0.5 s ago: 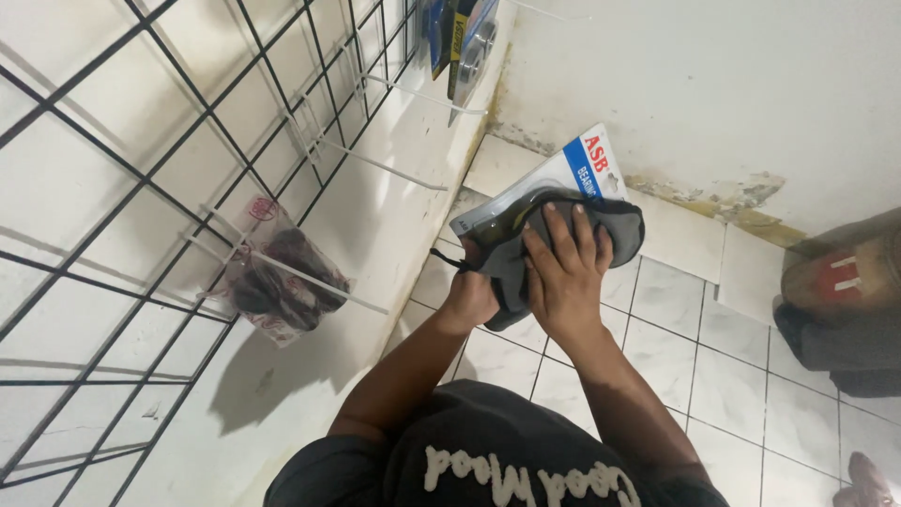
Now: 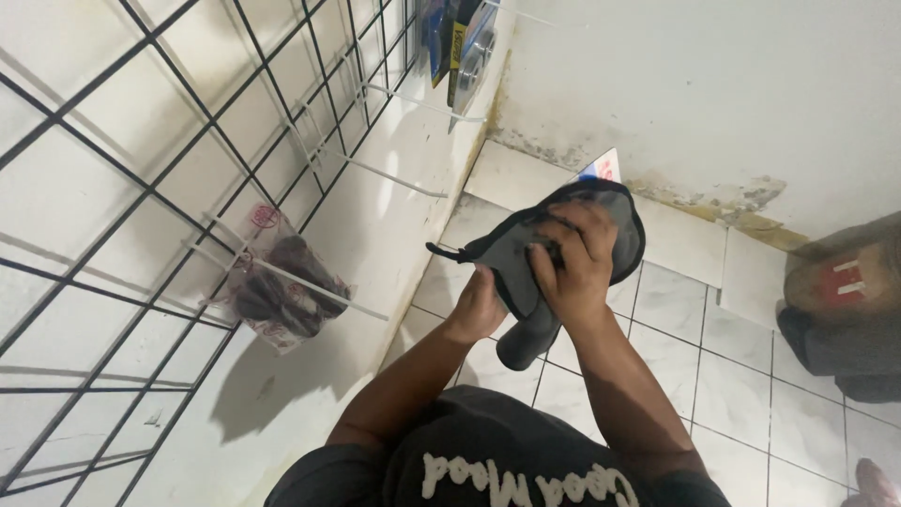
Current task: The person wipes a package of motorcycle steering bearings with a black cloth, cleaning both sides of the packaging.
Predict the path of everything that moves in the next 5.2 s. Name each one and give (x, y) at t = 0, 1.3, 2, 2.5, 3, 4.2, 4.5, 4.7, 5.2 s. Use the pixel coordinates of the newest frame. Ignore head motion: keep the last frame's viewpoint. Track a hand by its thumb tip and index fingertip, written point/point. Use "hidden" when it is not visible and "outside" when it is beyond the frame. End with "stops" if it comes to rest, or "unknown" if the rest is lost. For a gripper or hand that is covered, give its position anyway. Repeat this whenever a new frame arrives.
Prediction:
ASB steering bearing package: (549, 239) (537, 221) (546, 238) (548, 238) (539, 228) (541, 220) (547, 224) (540, 226) (534, 235)
dark gray cloth with black trim: (552, 256) (528, 267) (551, 264) (547, 259) (548, 252) (534, 289) (546, 289) (541, 286) (554, 286)
left hand: (471, 264)/(518, 249) (463, 261)/(491, 241) (475, 262)/(528, 259) (467, 257)/(528, 255) (449, 250)/(519, 233) (446, 244)/(513, 227) (451, 250)/(526, 232) (437, 240)/(501, 225) (440, 244)/(497, 225)
right hand: (527, 239)/(534, 221) (538, 266)/(565, 224) (526, 254)/(514, 237) (532, 247)/(548, 201) (537, 251)/(563, 206) (530, 310)/(521, 275) (538, 296)/(523, 262) (541, 285)/(528, 263) (555, 283)/(552, 275)

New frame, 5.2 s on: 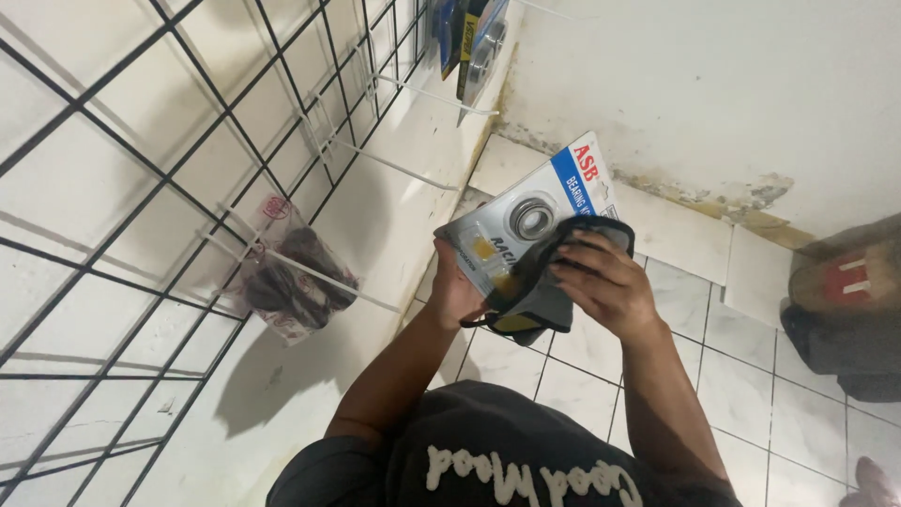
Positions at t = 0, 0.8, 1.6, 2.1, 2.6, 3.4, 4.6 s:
ASB steering bearing package: (534, 228) (541, 229) (541, 235) (545, 243) (546, 241) (530, 221) (547, 254)
dark gray cloth with black trim: (553, 279) (552, 273) (555, 261) (549, 251) (552, 258) (542, 261) (602, 245)
left hand: (439, 237)/(496, 218) (452, 250)/(525, 242) (462, 256)/(521, 249) (475, 261)/(534, 254) (473, 261)/(531, 252) (454, 246)/(510, 233) (506, 314)/(517, 248)
right hand: (555, 277)/(552, 268) (545, 270)/(551, 263) (527, 256)/(521, 219) (535, 237)/(544, 169) (519, 253)/(544, 198) (532, 250)/(556, 208) (633, 200)/(621, 222)

